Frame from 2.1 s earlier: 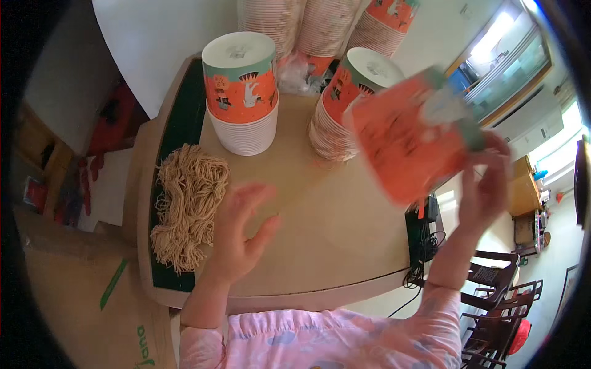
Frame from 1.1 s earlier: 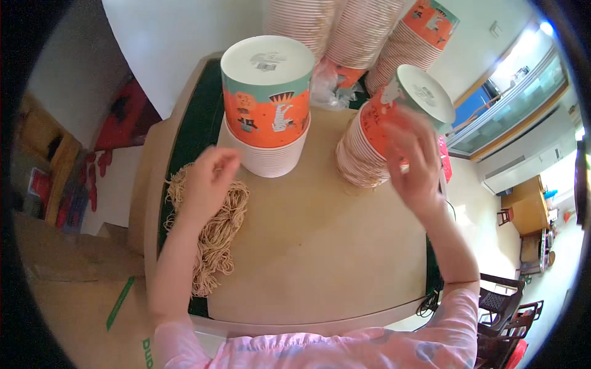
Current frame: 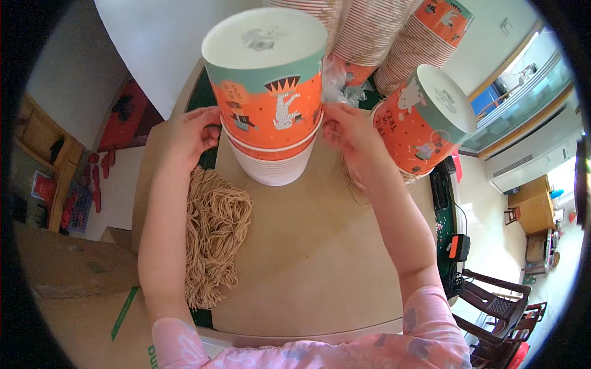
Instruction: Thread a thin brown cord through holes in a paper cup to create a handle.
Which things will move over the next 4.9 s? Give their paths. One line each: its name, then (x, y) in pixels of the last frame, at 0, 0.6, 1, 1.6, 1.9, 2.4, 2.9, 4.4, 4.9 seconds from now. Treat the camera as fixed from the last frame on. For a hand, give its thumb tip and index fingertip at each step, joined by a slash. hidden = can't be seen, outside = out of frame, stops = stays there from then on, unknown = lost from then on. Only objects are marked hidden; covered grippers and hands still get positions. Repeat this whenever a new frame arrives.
orange Halloween paper cup: (268, 83) (276, 284) (310, 310) (324, 311) stops
thin brown cord: hidden hidden hidden hidden hidden (234, 308) (235, 311) (286, 333) (288, 332)
left hand: (216, 111)/(219, 113) (207, 209)/(215, 201) (212, 276)/(211, 273) (219, 255)/(215, 249) (231, 302)/(230, 304) (222, 286)/(216, 282) (234, 281)/(232, 278) (322, 347)/(319, 347) (310, 351)/(310, 350)
right hand: (326, 104)/(321, 109) (359, 257)/(350, 249) (355, 314)/(349, 314) (375, 320)/(369, 322) (362, 327)/(358, 328) (316, 339)/(310, 337) (307, 331)/(301, 327) (358, 313)/(350, 318) (394, 301)/(395, 297)

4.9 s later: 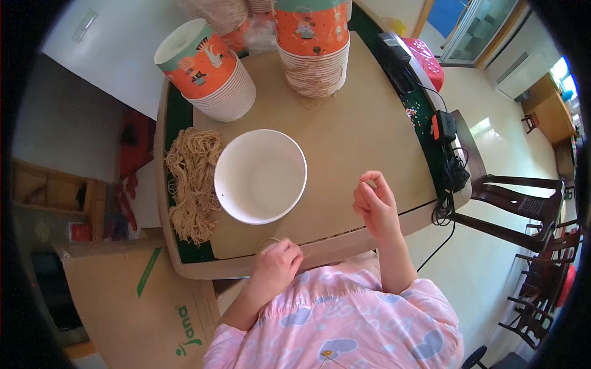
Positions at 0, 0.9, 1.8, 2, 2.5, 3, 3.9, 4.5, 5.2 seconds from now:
thin brown cord: (270, 240) hidden (300, 243) (299, 243) (293, 241) (287, 242) (292, 242) (295, 242) (283, 214)
small thin threading needle: hidden hidden hidden hidden (298, 219) (292, 201) hidden hidden hidden
left hand: (299, 261)/(297, 259) (307, 252)/(308, 244) (297, 237)/(291, 240) (297, 238)/(290, 239) (282, 218)/(281, 212) (280, 199)/(286, 190) (285, 198)/(289, 191) (289, 200)/(291, 196) (286, 199)/(282, 194)
right hand: (363, 185)/(363, 180) (312, 248)/(303, 213) (306, 238)/(306, 235) (307, 240)/(306, 235) (303, 221)/(306, 221) (297, 203)/(297, 202) (299, 201)/(299, 199) (299, 201)/(300, 199) (295, 199)/(291, 175)

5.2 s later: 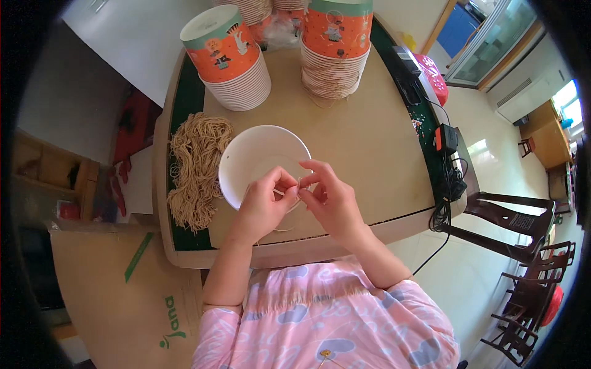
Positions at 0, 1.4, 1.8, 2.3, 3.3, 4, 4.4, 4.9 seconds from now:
thin brown cord: (292, 205) (285, 226) (296, 198) (307, 184) (307, 182) (307, 196) (302, 192) (293, 223)
left hand: (295, 189)/(292, 185) (308, 175)/(313, 178) (307, 172)/(313, 178) (311, 184)/(312, 178) (316, 185)/(310, 184) (305, 198)/(303, 185) (302, 177)/(307, 182) (301, 170)/(302, 184)
right hand: (305, 190)/(304, 166) (317, 178)/(316, 163) (317, 178)/(317, 165) (316, 176)/(317, 172) (325, 174)/(327, 170) (323, 187)/(323, 183) (314, 189)/(314, 183) (313, 186)/(316, 180)

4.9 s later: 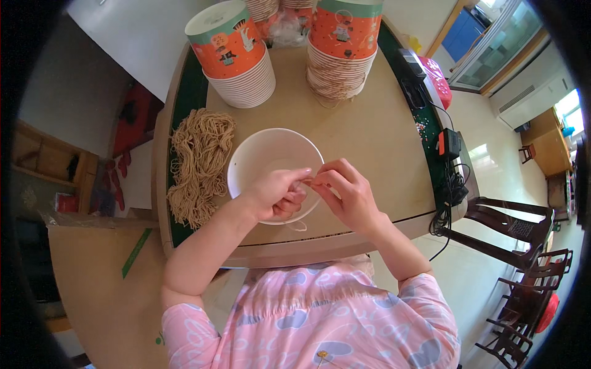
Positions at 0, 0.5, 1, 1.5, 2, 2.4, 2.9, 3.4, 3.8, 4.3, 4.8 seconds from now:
thin brown cord: (295, 224) (286, 222) (299, 225) (300, 224) (307, 201) (308, 199) (307, 197) (307, 196) (302, 198) (298, 198) (295, 198)
left hand: (304, 171)/(305, 185) (313, 187)/(308, 197) (309, 207)/(307, 203) (305, 207)/(306, 203) (303, 201)/(302, 196) (302, 204)/(302, 200) (303, 203)/(304, 198) (303, 201)/(304, 196) (300, 198)/(298, 196) (294, 196)/(295, 196) (289, 193)/(290, 193)
right hand: (317, 187)/(320, 181) (312, 202)/(313, 198) (317, 195)/(318, 194) (315, 203)/(311, 200) (311, 202)/(310, 201) (314, 198)/(311, 197) (311, 201)/(308, 200) (312, 201)/(309, 198) (308, 203)/(307, 199) (303, 205)/(304, 197) (299, 203)/(303, 195)

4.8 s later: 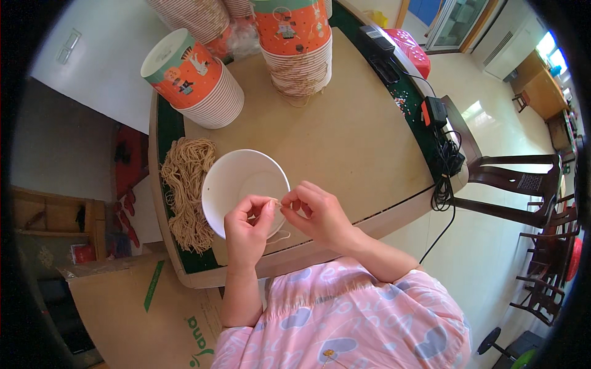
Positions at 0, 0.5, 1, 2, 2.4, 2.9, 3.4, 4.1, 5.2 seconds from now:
orange Halloween paper cup: (246, 193) (246, 193) (246, 193) (246, 193) (246, 193) (246, 193) (246, 193) (245, 190) (279, 162)
thin brown cord: (278, 207) (281, 209) (281, 209) (278, 208) (277, 209) (276, 208) (277, 204) (278, 204) (255, 182)
left hand: (271, 203)/(273, 203) (284, 210)/(280, 201) (277, 211)/(276, 204) (267, 211)/(272, 206) (271, 211)/(273, 203) (268, 206)/(268, 206) (270, 207)/(271, 203) (257, 209)/(265, 214) (243, 223)/(256, 189)
right hand: (284, 210)/(285, 203) (289, 209)/(287, 202) (289, 210)/(286, 205) (285, 210)/(286, 206) (285, 210)/(284, 206) (284, 209)/(284, 206) (289, 205)/(289, 200) (304, 201)/(302, 198) (298, 242)/(295, 238)

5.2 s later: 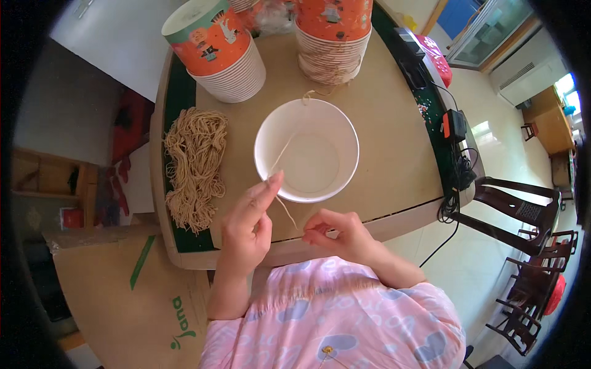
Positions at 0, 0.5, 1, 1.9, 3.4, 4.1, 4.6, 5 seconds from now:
orange Halloween paper cup: (307, 150) (308, 151) (301, 149) (286, 146) (276, 149) (274, 158) (271, 150) (276, 148)
thin brown cord: (274, 168) (291, 162) (292, 179) (287, 169) (294, 199) (276, 169) (263, 148) (308, 175)
small thin threading needle: hidden hidden (336, 200) (310, 216) hidden hidden hidden hidden
left hand: (254, 210)/(276, 175) (271, 225)/(287, 195) (288, 198)/(294, 186) (315, 230)/(315, 220) (299, 184)/(306, 176) (279, 167)/(268, 141) (312, 182)/(301, 164) (309, 183)/(301, 180)
right hand: (308, 237)/(305, 232) (314, 233)/(312, 213) (327, 220)/(325, 207) (316, 239)/(319, 225) (311, 190)/(309, 190) (311, 173)/(311, 167) (311, 170)/(310, 166) (316, 169)/(317, 164)

